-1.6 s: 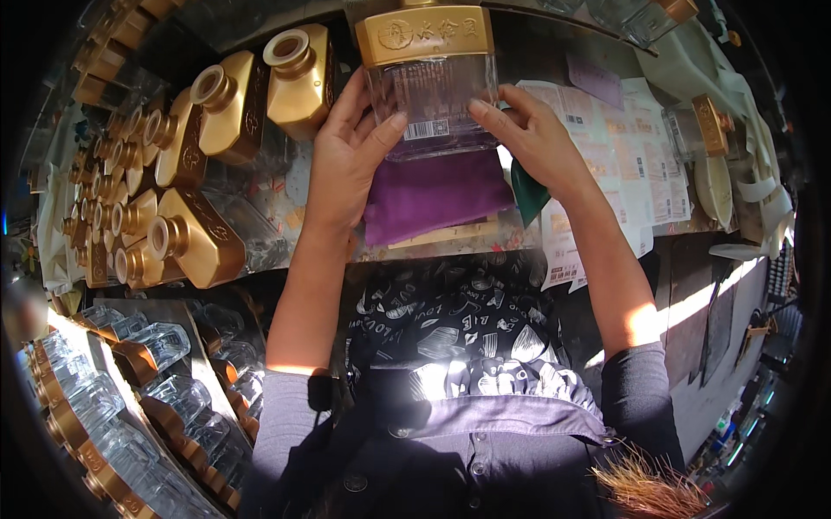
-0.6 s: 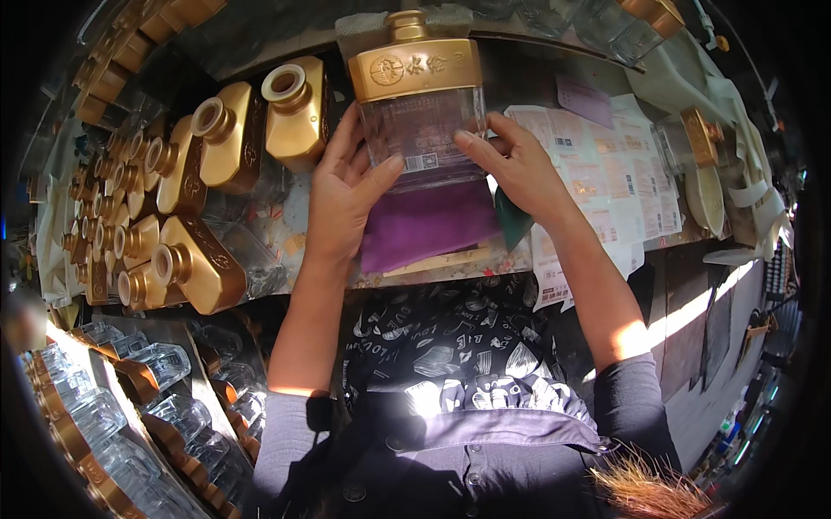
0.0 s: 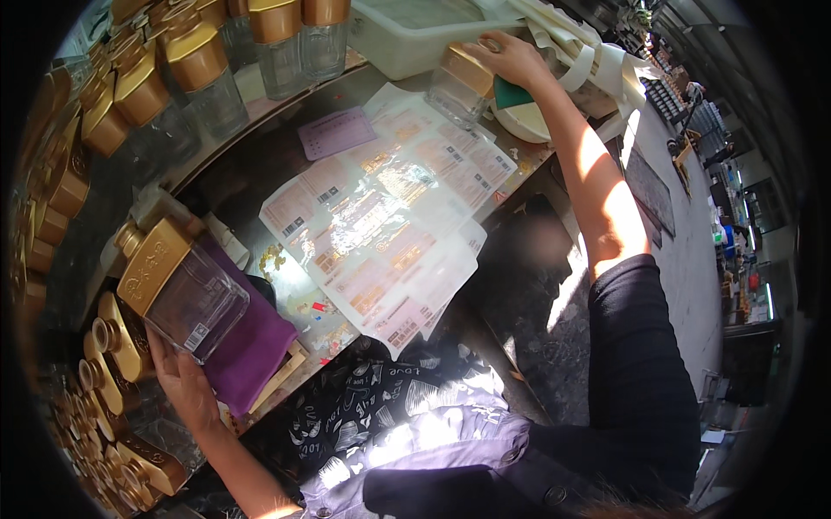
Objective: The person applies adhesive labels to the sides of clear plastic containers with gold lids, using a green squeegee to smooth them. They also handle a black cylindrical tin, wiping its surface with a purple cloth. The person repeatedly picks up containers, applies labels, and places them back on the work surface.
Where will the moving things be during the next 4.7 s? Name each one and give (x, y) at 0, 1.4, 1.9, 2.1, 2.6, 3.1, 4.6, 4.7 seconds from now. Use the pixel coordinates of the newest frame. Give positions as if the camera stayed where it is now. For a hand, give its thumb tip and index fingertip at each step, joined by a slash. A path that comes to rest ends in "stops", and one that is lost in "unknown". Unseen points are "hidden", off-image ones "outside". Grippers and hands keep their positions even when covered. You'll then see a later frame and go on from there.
clear bottle with gold top: (462, 83) (465, 272) (409, 242) (417, 240) (419, 231) (422, 225) (462, 142) (461, 141)
green squeegee: (512, 93) (546, 176) (513, 162) (520, 164) (523, 161) (522, 158) (523, 145) (522, 144)
left hand: (180, 346)/(155, 316) (370, 289)/(419, 234) (318, 255)/(415, 219) (325, 250)/(419, 217) (337, 244)/(423, 211) (346, 242)/(435, 215) (219, 353)/(214, 326) (197, 355)/(186, 329)
right hand: (463, 50)/(486, 35) (452, 143)/(405, 131) (388, 110)/(410, 126) (403, 104)/(418, 128) (411, 102)/(425, 129) (414, 97)/(425, 121) (475, 86)/(497, 89) (474, 85)/(497, 89)

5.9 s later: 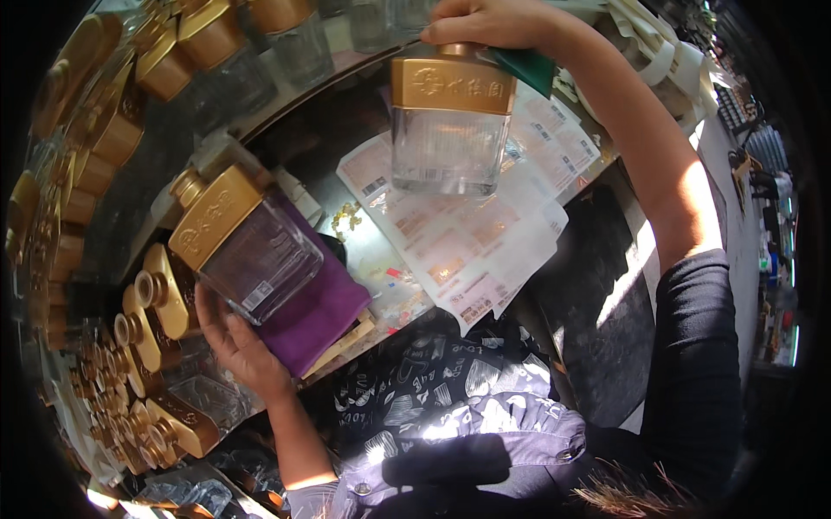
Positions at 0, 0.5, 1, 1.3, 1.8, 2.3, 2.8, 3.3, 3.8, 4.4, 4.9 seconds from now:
clear bottle with gold top: (244, 244) (253, 228) (257, 228) (257, 229) (257, 224) (263, 222) (256, 226) (249, 228) (244, 231) stops
clear bottle with gold top: (451, 125) (434, 119) (432, 120) (432, 120) (432, 120) (432, 120) (432, 120) (437, 119) (446, 131) (452, 146) (453, 148)
green squeegee: (527, 69) (511, 126) (381, 273) (380, 276) (383, 273) (390, 271) (380, 277) (522, 117) (532, 98) (546, 73) (534, 77)
left hand: (228, 315)/(202, 284) (228, 291)/(212, 259) (246, 283)/(218, 252) (245, 283)/(219, 252) (239, 286)/(221, 253) (256, 286)/(225, 253) (252, 288)/(223, 256) (246, 285)/(221, 257) (238, 286)/(219, 259) stops
right hand: (435, 38)/(439, 49) (420, 67)/(436, 36) (280, 254)/(308, 213) (284, 256)/(308, 220) (289, 253)/(310, 217) (299, 242)/(309, 210) (284, 254)/(304, 220) (434, 80)/(439, 49) (440, 31)/(434, 43) (425, 44)/(417, 52) (424, 54)/(431, 68)

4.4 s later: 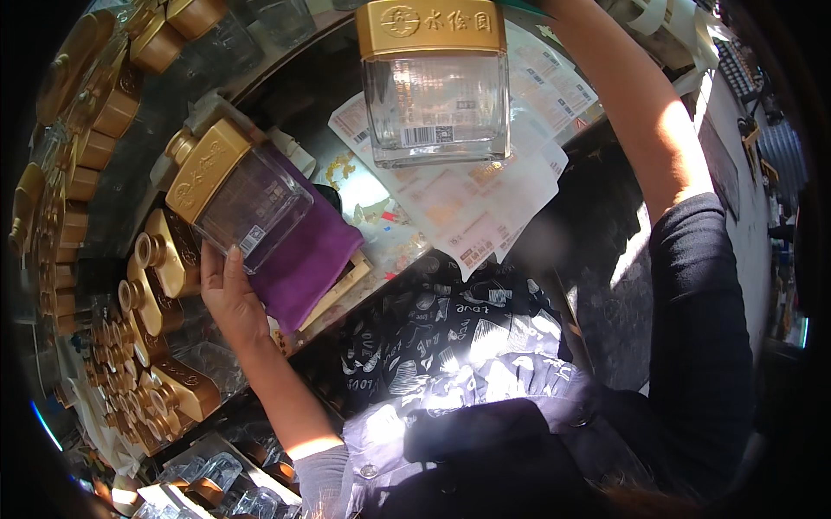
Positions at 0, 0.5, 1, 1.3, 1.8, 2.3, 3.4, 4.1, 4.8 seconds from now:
clear bottle with gold top: (435, 83) (437, 85) (424, 74) (409, 74) (418, 64) stops
green squeegee: (522, 6) (511, 11) (506, 38) (503, 52) (387, 206) (376, 220) (374, 218) (409, 180) (368, 226)
left hand: (232, 247)/(214, 226) (232, 248)/(216, 226) (240, 250)/(220, 227) (229, 244)/(221, 221) (240, 240)/(222, 216) (242, 239)/(222, 215) (244, 239)/(223, 217) (193, 259)/(220, 220) (237, 230)/(225, 209)
right hand: outside/(392, 2) (397, 0)/(408, 15) (407, 9)/(418, 5) (404, 37)/(431, 16) (280, 186)/(303, 148) (279, 200)/(300, 166) (280, 199)/(301, 171) (360, 106)/(346, 158) (285, 201)/(324, 171)

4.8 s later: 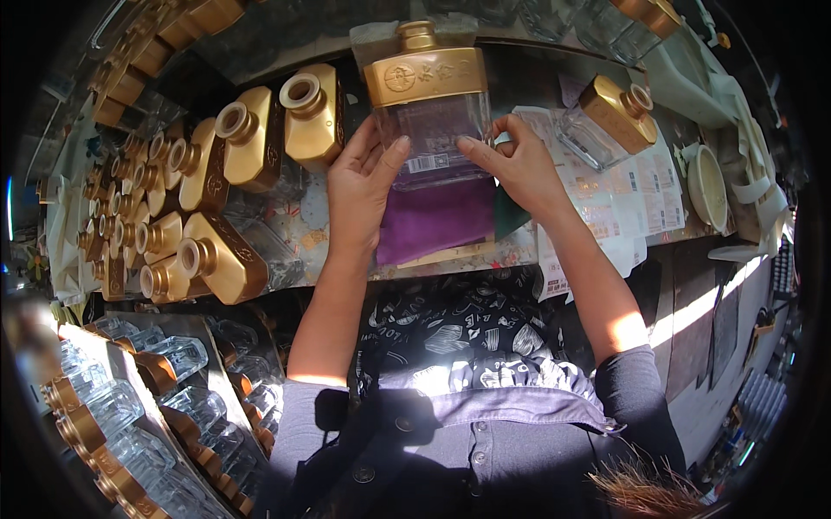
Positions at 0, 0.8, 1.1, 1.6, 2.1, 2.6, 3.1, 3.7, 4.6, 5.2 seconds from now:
clear bottle with gold top: (431, 114) (427, 115) (427, 112) (431, 111) (425, 112) (429, 114) (422, 115) (433, 120) (449, 149) (441, 134)
green squeegee: (509, 214) (506, 215) (507, 213) (535, 153) (464, 132) (489, 93) (413, 123) (442, 259) (558, 157) (542, 112)
left hand: (407, 141)/(385, 113) (401, 141)/(382, 113) (399, 141)/(383, 114) (406, 144)/(386, 111) (407, 151)/(383, 114) (404, 144)/(384, 114) (346, 131)/(376, 119) (360, 133)/(380, 115) (437, 202)/(393, 146) (375, 94)/(383, 81)
right hand: (460, 148)/(492, 147) (456, 149)/(492, 150) (457, 147)/(491, 149) (563, 116)/(534, 123) (457, 143)/(480, 113) (488, 96)/(498, 84) (446, 158)/(431, 143) (475, 256)/(450, 249) (459, 106)/(443, 68) (442, 82)/(427, 36)

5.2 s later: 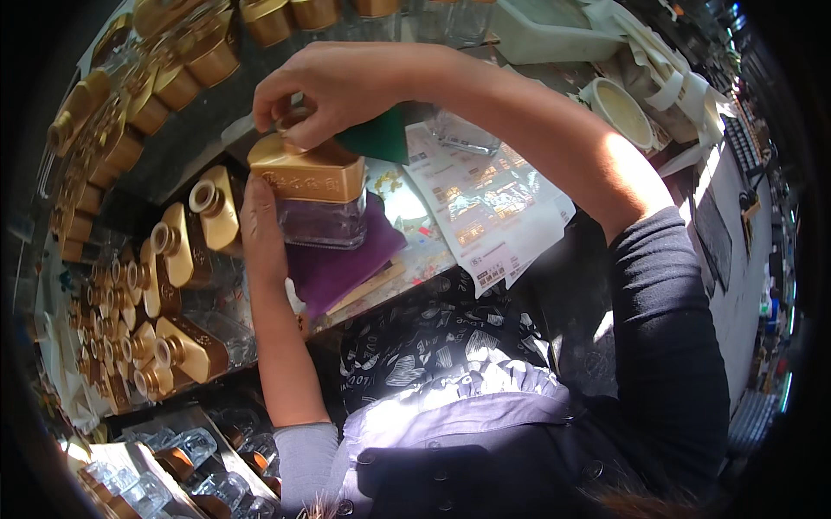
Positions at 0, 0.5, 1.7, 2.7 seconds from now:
clear bottle with gold top: (312, 192) (300, 186) (320, 169) (321, 178)
clear bottle with gold top: (467, 127) (487, 109) (579, 80) (579, 80)
green squeegee: (379, 138) (512, 140) (496, 119) (577, 247)
light purple card: hidden hidden (457, 97) (453, 65)
sheet of labels: (483, 197) (483, 197) (483, 197) (500, 177)
left hand: (254, 180)/(267, 162) (239, 173)/(252, 168) (273, 227)/(230, 198) (410, 276)/(410, 258)
right hand: (281, 156)/(267, 120) (471, 90)/(479, 76) (469, 98)/(473, 85) (573, 198)/(566, 193)

